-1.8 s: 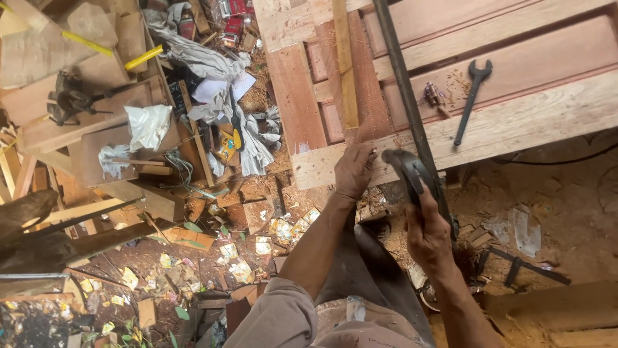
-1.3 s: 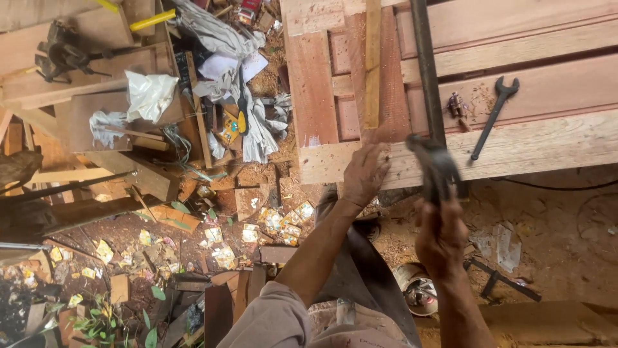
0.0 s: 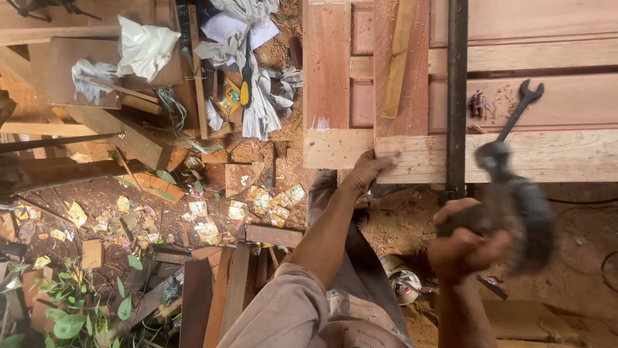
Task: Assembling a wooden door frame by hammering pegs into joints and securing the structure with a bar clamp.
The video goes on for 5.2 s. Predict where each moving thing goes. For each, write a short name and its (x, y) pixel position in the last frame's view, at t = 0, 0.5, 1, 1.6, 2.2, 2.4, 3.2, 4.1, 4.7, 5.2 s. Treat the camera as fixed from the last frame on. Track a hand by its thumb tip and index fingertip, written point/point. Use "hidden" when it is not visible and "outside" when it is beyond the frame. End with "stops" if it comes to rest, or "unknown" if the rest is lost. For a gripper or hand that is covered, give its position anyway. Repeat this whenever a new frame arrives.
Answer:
black claw hammer: (502, 211) (490, 171) (428, 156) (434, 162) (415, 157) (412, 141) (418, 158) (533, 82) (413, 176) (509, 95)
left hand: (397, 163)/(393, 153) (396, 162)/(394, 154) (396, 161)/(393, 151) (397, 162)/(392, 151) (409, 161)/(410, 154) (399, 169)/(407, 158) (390, 134)/(385, 134) (425, 112)/(391, 126) (395, 125)/(396, 131) (388, 123)/(386, 142)
right hand: (467, 222)/(470, 202) (462, 204)/(480, 183) (425, 184)/(425, 162) (427, 188)/(433, 164) (427, 184)/(442, 163) (426, 178)/(443, 152) (409, 190)/(426, 174) (518, 102)/(528, 107) (418, 199)/(426, 193) (504, 116)/(517, 115)

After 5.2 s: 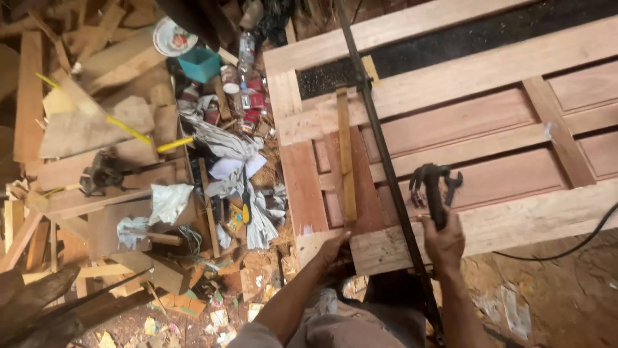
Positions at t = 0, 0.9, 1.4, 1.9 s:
black claw hammer: (434, 193) (472, 166) stops
open-ended steel wrench: (451, 189) (456, 208) outside outside
long metal bar clamp: (383, 155) (383, 155) (383, 155) (409, 163)
left hand: (350, 230)/(355, 243) (334, 253)/(321, 256) (416, 318)/(400, 311) (419, 284)/(418, 285)
right hand: (425, 217)/(437, 212) (464, 227)/(460, 227) outside outside

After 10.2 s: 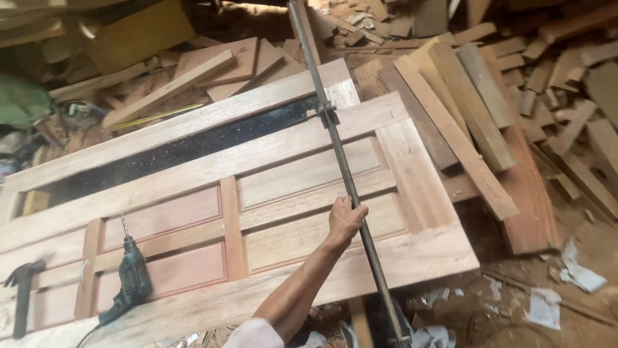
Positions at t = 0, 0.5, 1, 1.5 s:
open-ended steel wrench: hidden hidden (436, 326) outside
long metal bar clamp: (346, 174) (367, 155) (364, 179) (357, 192)
small wooden block: (346, 201) (365, 170) hidden hidden
left hand: (364, 211)/(354, 207) (381, 175)/(370, 176) (370, 195)/(374, 200) (256, 330)/(265, 333)

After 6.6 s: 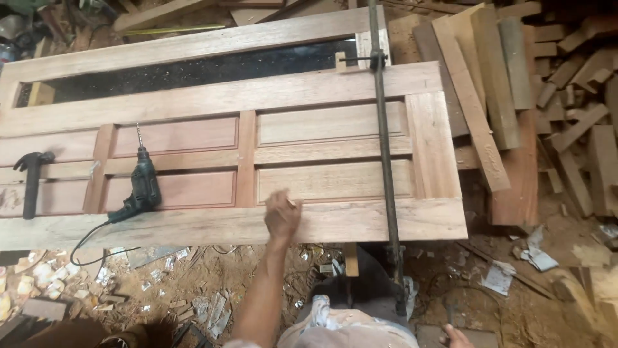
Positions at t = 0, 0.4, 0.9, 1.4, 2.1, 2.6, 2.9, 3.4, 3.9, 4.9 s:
open-ended steel wrench: (450, 317) (422, 337) (414, 313) (418, 313) (414, 308) (411, 319) (416, 321) (409, 323) (413, 323) (419, 316)
long metal bar clamp: (384, 150) (384, 150) (387, 155) (384, 155) (382, 163) (383, 181) (384, 176) (384, 171) (380, 171) (385, 164)
small wooden block: (291, 203) (336, 274) (343, 265) (345, 262) (355, 261) (363, 260) (361, 258) (366, 254) (376, 252) hidden
left hand: (301, 200)/(289, 190) (349, 281)/(338, 264) (362, 269)/(340, 278) (361, 270)/(346, 266) (347, 255)/(346, 262) (363, 262)/(357, 246) (363, 262)/(353, 246) (369, 252)/(357, 251) (376, 248)/(369, 255) (391, 244)/(391, 248)
right hand: (447, 320)/(444, 328) (410, 324)/(414, 337) (407, 304)/(409, 304) (409, 305)/(407, 310) (405, 303)/(398, 306) (400, 306)/(403, 307) (398, 311)/(405, 310) (401, 312)/(401, 313) (405, 314)/(405, 314) (399, 313)/(408, 313)

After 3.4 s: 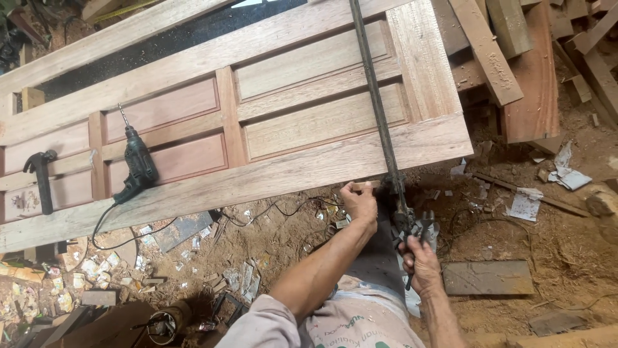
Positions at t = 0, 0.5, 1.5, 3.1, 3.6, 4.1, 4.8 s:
open-ended steel wrench: (419, 246) (424, 246) (431, 239) hidden (421, 239) stops
long metal bar clamp: (377, 102) (373, 103) (378, 95) (379, 64) (372, 82) (368, 83) (366, 88)
left hand: (367, 183)/(355, 185) (375, 179)/(370, 189) (391, 172)/(392, 176) (369, 172)/(367, 184) (381, 170)/(381, 176) (385, 168)/(381, 179) (383, 172)/(376, 181)

